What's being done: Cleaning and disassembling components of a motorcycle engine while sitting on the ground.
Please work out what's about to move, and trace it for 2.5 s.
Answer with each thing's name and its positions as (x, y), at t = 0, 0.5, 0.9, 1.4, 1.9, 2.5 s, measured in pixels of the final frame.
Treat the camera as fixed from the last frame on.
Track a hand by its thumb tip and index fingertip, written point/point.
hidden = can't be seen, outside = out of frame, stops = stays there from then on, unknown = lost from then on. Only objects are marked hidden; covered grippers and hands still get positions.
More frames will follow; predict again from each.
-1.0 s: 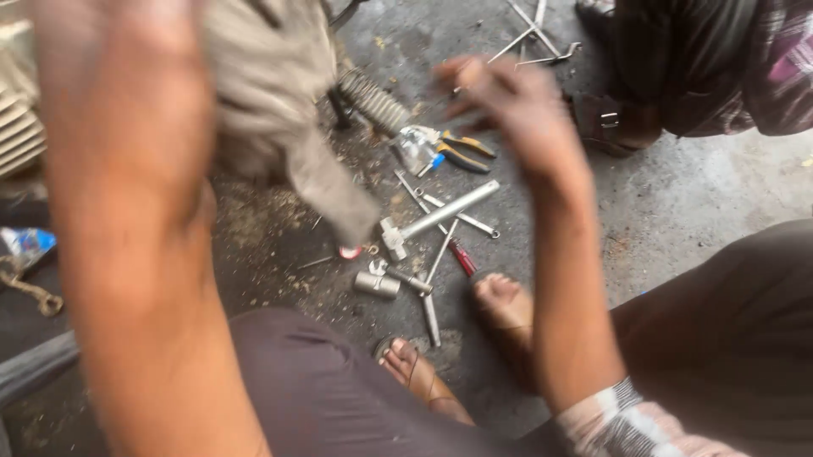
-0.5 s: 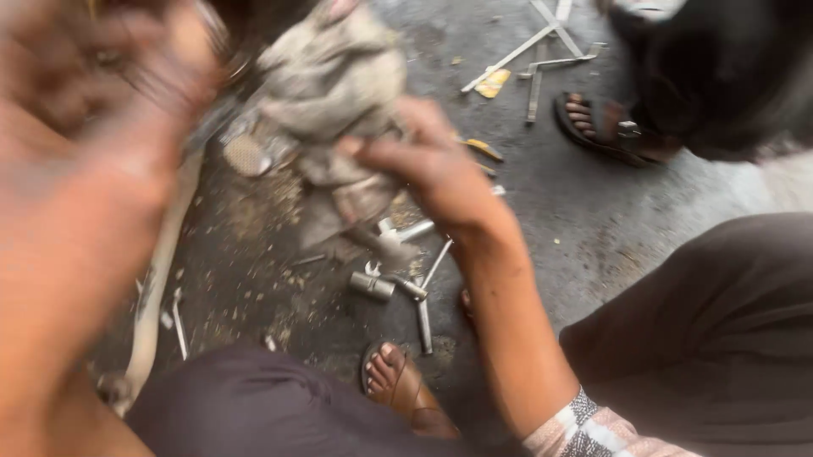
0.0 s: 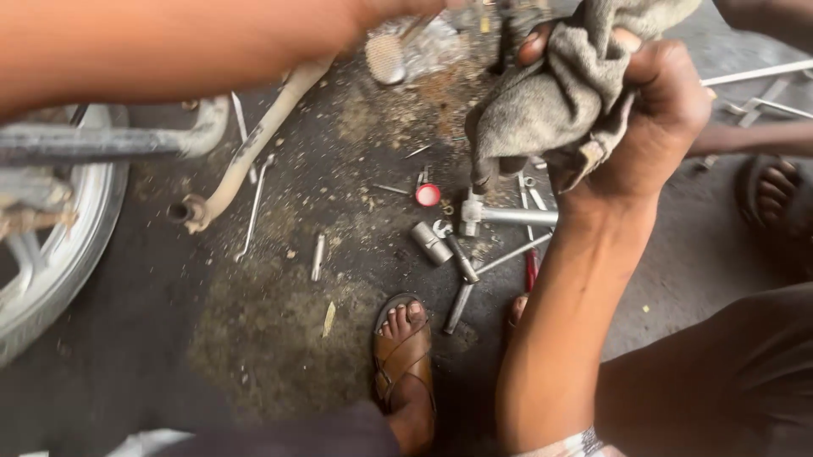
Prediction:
dirty grey cloth rag: (559, 95) (380, 142) (377, 217) (395, 231) stops
long silver ring spanner: (255, 207) (255, 207) (255, 207) (226, 89) (365, 139) (401, 118)
left hand: (434, 30)/(366, 16) (307, 256)/(283, 238) (264, 215)/(249, 206) (295, 215)/(290, 215) (341, 168)/(363, 177) (374, 100)/(399, 88)
right hand: (629, 48)/(583, 18) (398, 159)/(391, 162) (359, 203)/(372, 191) (366, 189)/(379, 177) (388, 158)/(371, 157) (394, 146)/(415, 95)

